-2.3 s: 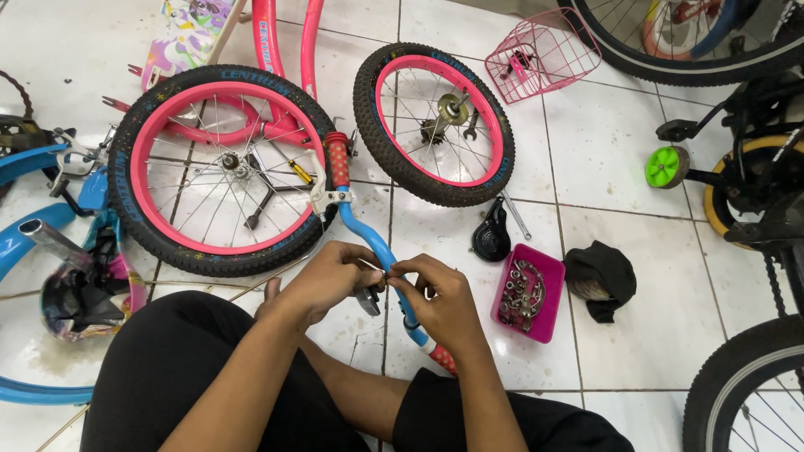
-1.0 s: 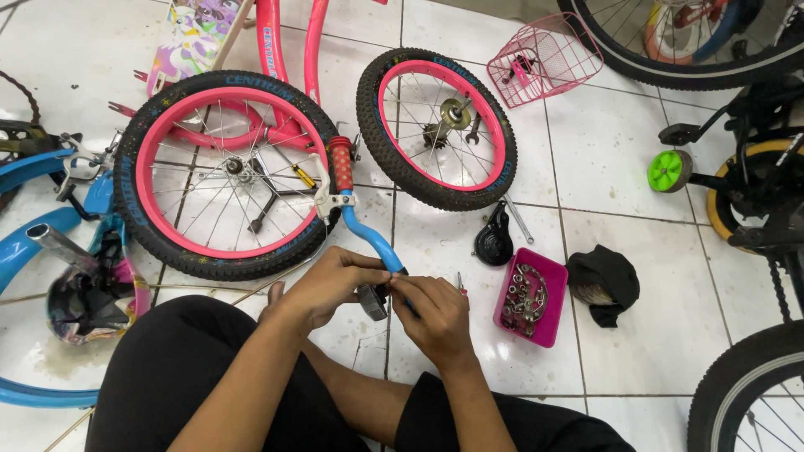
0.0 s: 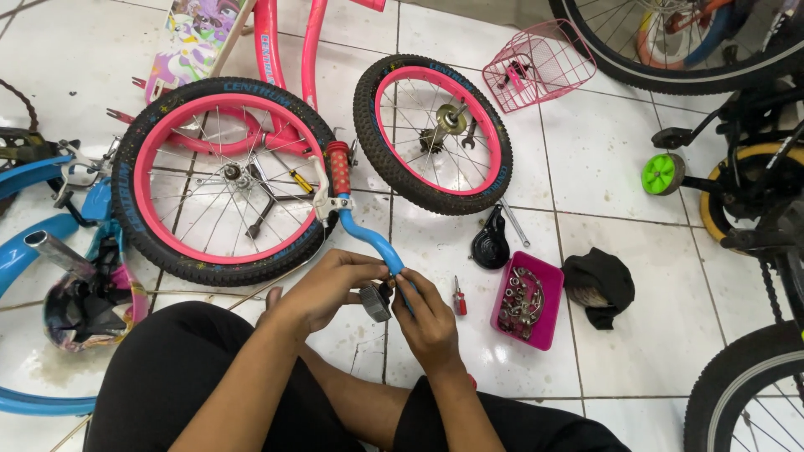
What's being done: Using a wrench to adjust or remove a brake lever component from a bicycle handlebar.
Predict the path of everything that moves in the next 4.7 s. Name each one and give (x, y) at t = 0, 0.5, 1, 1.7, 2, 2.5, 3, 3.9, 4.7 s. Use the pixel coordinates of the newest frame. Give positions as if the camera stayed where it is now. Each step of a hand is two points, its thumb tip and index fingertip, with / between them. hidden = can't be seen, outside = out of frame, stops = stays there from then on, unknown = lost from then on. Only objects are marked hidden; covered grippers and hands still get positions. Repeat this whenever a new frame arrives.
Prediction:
blue bicycle handlebar with red grips: (393, 264) (403, 261) (412, 258) (393, 272) (395, 271) (390, 277) (390, 282) stops
white reflector with black clamp: (374, 301) (382, 295) (401, 282) (413, 267) (412, 265) (403, 261) stops
left hand: (389, 267)/(396, 274) (382, 259)/(389, 253) (384, 261)/(412, 234) (392, 267)/(402, 256) (391, 264)/(395, 258) (384, 269)/(386, 265) (388, 276)/(387, 270) (387, 281)/(384, 279) (387, 278)/(385, 278)
right hand: (397, 287)/(398, 282) (407, 283)/(409, 267) (409, 282)/(422, 252) (392, 287)/(387, 282) (390, 286)/(387, 280) (386, 284)/(406, 250) (416, 261)/(409, 253) (413, 261)/(407, 254) (408, 268)/(405, 253)

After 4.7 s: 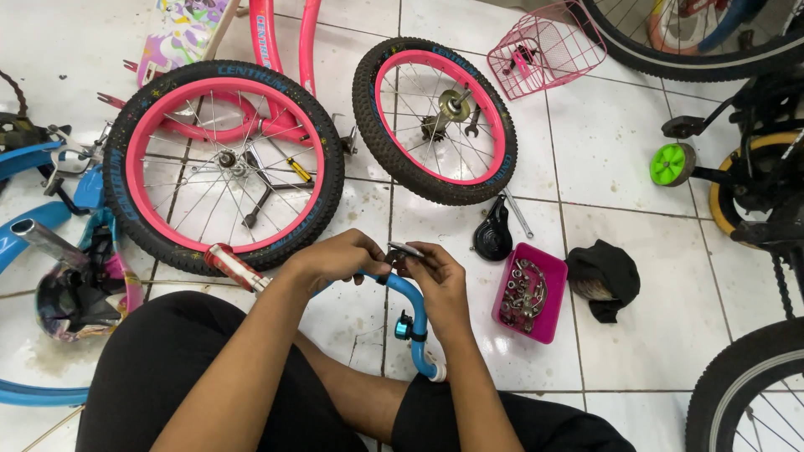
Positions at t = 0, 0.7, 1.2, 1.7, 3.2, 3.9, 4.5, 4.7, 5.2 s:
small red-handled screwdriver: (464, 290) (464, 290) hidden hidden (410, 272) (402, 275) (394, 278) stops
left hand: (387, 270)/(384, 270) (383, 263)/(387, 268) (382, 262)/(386, 265) (388, 259)/(386, 268) (389, 257)/(380, 275) (383, 265)/(369, 269) (385, 262)/(381, 263) (392, 261)/(366, 265) (373, 268)/(357, 260)
right hand: (408, 260)/(405, 245) (399, 274)/(400, 251) (410, 246)/(401, 244) (420, 244)/(403, 241) (412, 282)/(412, 265) (385, 285)/(381, 253) (388, 283)/(386, 260) (383, 285)/(389, 260) (380, 290)/(373, 260)

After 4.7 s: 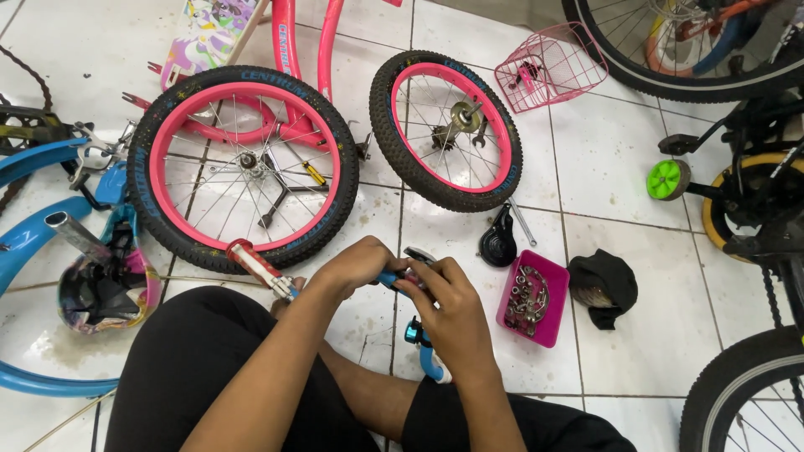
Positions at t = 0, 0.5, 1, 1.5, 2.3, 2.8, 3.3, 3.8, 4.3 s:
left hand: (406, 264)/(382, 267) (387, 271)/(373, 262) (403, 266)/(374, 258) (404, 263)/(380, 263) (400, 266)/(375, 268) (394, 270)/(373, 262) (400, 271)/(375, 265) (394, 272)/(374, 262) (399, 268)/(374, 260)
right hand: (401, 287)/(407, 262) (398, 291)/(393, 262) (413, 288)/(402, 267) (411, 289)/(418, 264) (394, 290)/(396, 269) (415, 280)/(403, 266) (415, 284)/(414, 266) (411, 289)/(398, 252) (415, 276)/(413, 267)

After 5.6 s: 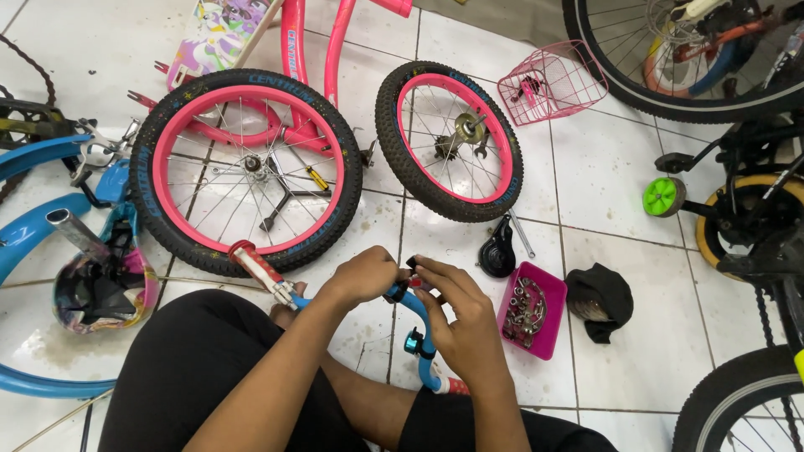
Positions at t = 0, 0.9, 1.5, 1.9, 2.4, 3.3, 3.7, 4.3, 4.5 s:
left hand: (404, 273)/(385, 283) (397, 277)/(384, 280) (404, 271)/(383, 278) (403, 272)/(383, 280) (402, 272)/(382, 278) (404, 273)/(386, 281) (404, 269)/(396, 269) (402, 274)/(383, 284) (398, 276)/(383, 283)
right hand: (421, 290)/(415, 267) (417, 295)/(408, 272) (420, 295)/(415, 279) (399, 296)/(419, 296) (415, 296)/(415, 280) (418, 291)/(416, 271) (417, 289)/(420, 257) (402, 292)/(406, 278) (402, 292)/(406, 268)

